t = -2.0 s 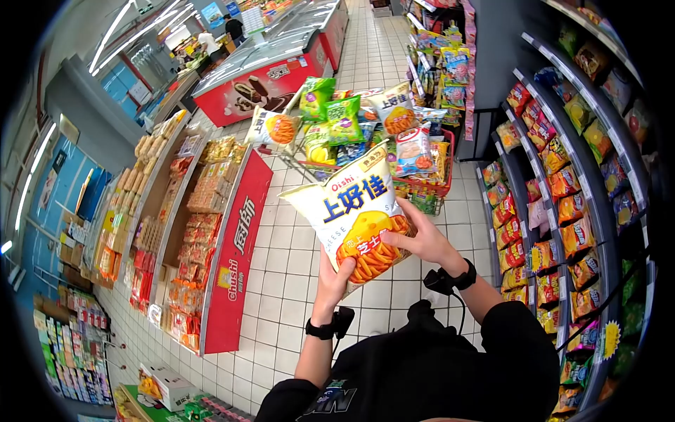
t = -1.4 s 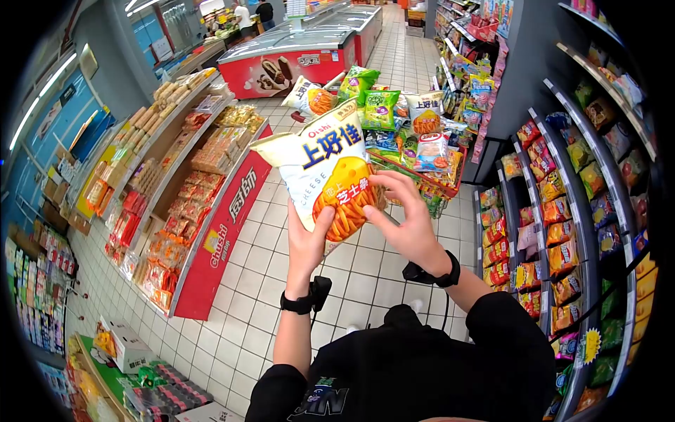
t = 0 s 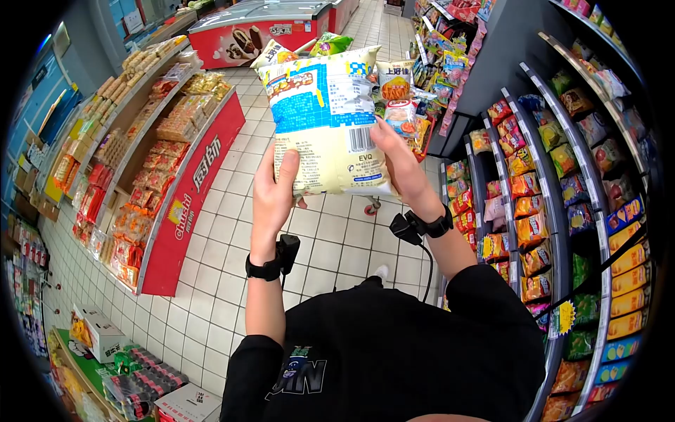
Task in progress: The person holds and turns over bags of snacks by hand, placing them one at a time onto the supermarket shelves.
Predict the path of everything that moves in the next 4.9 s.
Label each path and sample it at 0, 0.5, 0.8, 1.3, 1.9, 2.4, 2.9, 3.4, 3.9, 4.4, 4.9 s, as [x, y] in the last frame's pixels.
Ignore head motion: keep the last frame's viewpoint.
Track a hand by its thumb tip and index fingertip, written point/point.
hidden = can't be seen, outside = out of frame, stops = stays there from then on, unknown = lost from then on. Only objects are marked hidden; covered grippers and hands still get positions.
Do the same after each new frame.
Oishi cheese sticks bag: [327, 124] [325, 140] [349, 139] [429, 124] [510, 134] [526, 133] [540, 98] [559, 108] [548, 84] [553, 57] [544, 26]
left hand: [295, 147]/[301, 140] [291, 159]/[304, 161] [317, 150]/[331, 160] [423, 136]/[414, 126] [514, 144]/[501, 131] [527, 144]/[517, 130] [537, 96]/[528, 79] [535, 82]/[539, 77] [537, 64]/[539, 64] [535, 48]/[541, 48] [535, 22]/[537, 19]
right hand: [373, 123]/[356, 113] [358, 135]/[345, 136] [379, 137]/[366, 140] [460, 135]/[450, 124] [536, 155]/[530, 146] [543, 161]/[546, 156] [549, 106]/[558, 104] [550, 94]/[564, 96] [554, 88]/[567, 88] [552, 58]/[567, 57] [546, 24]/[555, 25]

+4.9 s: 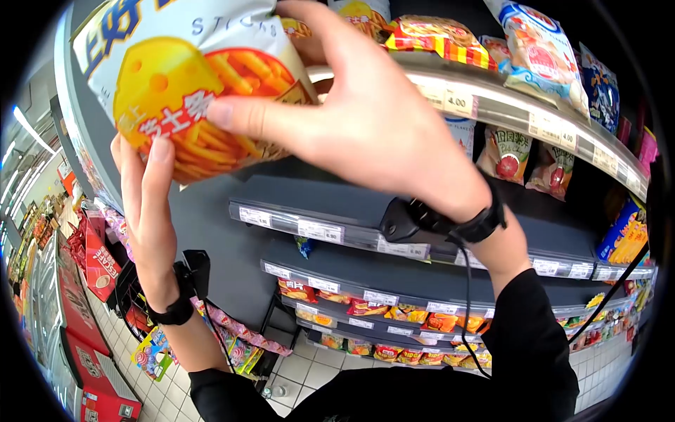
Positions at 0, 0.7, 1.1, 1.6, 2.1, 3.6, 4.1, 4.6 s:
Oishi cheese sticks bag: [200, 79] [253, 12] [306, 14] [336, 16] [353, 18] [347, 3] hidden hidden
left hand: [165, 130]/[158, 96] [230, 44]/[223, 26] [284, 30]/[274, 26] [312, 21]/[298, 27] [333, 16]/[322, 19] unknown
right hand: [240, 72]/outside [271, 24]/[293, 2] [319, 22]/[346, 8] [338, 20]/[363, 18] [358, 16]/[379, 20] unknown

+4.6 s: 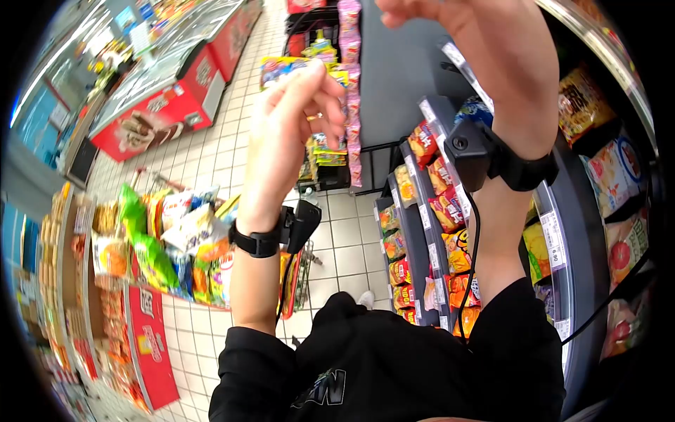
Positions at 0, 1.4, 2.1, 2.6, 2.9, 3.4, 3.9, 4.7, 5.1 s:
Oishi cheese sticks bag: [110, 256] [110, 256] [110, 256] [107, 256] [110, 254] [95, 256] [83, 269] [70, 314] [91, 348]
left hand: [310, 61]/[337, 88] [141, 364]/[145, 362] [113, 295]/[118, 292] [104, 269]/[109, 267] [110, 266]/[113, 264] [97, 272]/[95, 267] [77, 285]/[76, 274] [63, 327]/[64, 310] [83, 353]/[88, 338]
right hand: outside [126, 334]/[131, 330] [100, 271]/[102, 262] [99, 249]/[107, 231] [99, 257]/[109, 240] [92, 265]/[96, 246] [87, 284]/[90, 253] [73, 335]/[72, 313] [88, 369]/[90, 353]

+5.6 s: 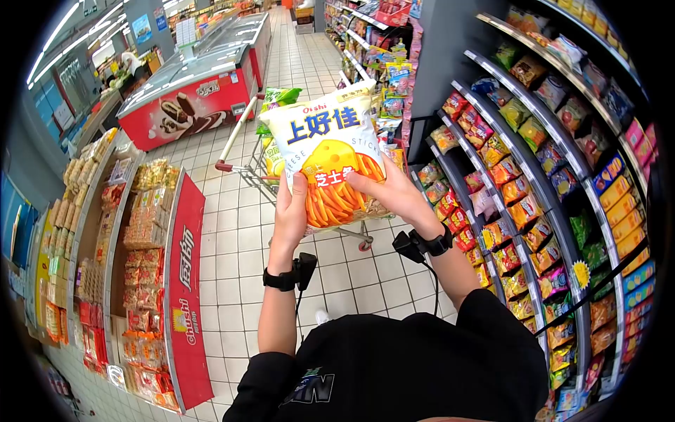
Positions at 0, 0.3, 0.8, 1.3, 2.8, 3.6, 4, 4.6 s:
Oishi cheese sticks bag: [329, 156] [418, 200] [506, 250] [516, 219] [506, 127] [522, 89] [519, 63] [548, 65]
right hand: [348, 174]/[352, 151] [433, 223]/[431, 186] [493, 292]/[516, 248] [524, 243]/[517, 212] [535, 163]/[534, 150] [525, 104]/[534, 102] [527, 78]/[532, 74] [546, 82]/[556, 76]

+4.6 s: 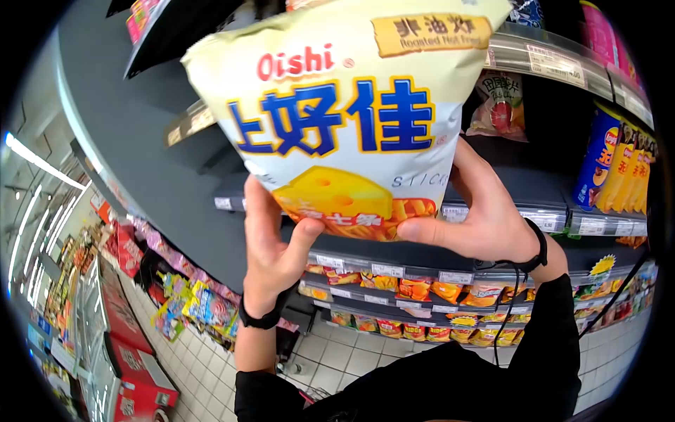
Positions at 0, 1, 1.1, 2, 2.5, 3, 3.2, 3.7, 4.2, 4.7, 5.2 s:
Oishi cheese sticks bag: [343, 121] [167, 123] [161, 118] [184, 88] [198, 80] [198, 79] [198, 79] [191, 84] hidden hidden hidden
left hand: [324, 217]/[276, 157] [141, 122]/[161, 116] [141, 115]/[161, 112] [170, 86]/[175, 82] [183, 89]/[189, 79] [184, 94]/[190, 82] [176, 95]/[181, 85] [163, 91]/[170, 88] [180, 82]/[183, 72] [174, 160]/[167, 160] [147, 416]/[147, 414]
right hand: [405, 231]/[406, 132] [150, 108]/[170, 107] [144, 104]/[163, 103] [182, 79]/[200, 69] [201, 68]/[217, 63] [201, 68]/[216, 60] [193, 66]/[213, 50] [174, 65]/[187, 59] [147, 70]/[160, 66] [112, 135]/[124, 131] [78, 351]/[78, 333]

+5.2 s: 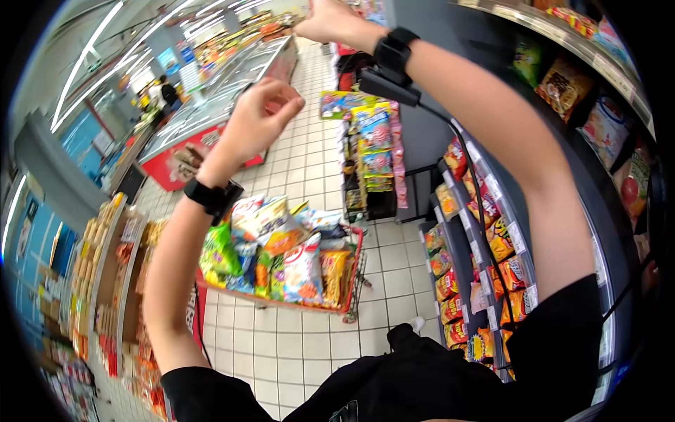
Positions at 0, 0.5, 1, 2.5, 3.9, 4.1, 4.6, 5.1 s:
Oishi cheese sticks bag: [276, 225] [276, 225] [276, 225] [266, 225] [289, 190] [310, 183] [336, 153] [326, 163]
left hand: [300, 99]/[297, 101] [218, 273]/[223, 268] [262, 277]/[263, 276] [268, 241]/[258, 238] [267, 205]/[276, 198] [287, 198]/[298, 192] [329, 196]/[299, 165] [264, 203]/[251, 179]
right hand: [293, 25]/[302, 21] [270, 200]/[273, 196] [292, 221]/[294, 220] [278, 217]/[278, 201] [293, 194]/[305, 174] [316, 191]/[330, 169] [324, 200]/[355, 157] [333, 172]/[329, 164]

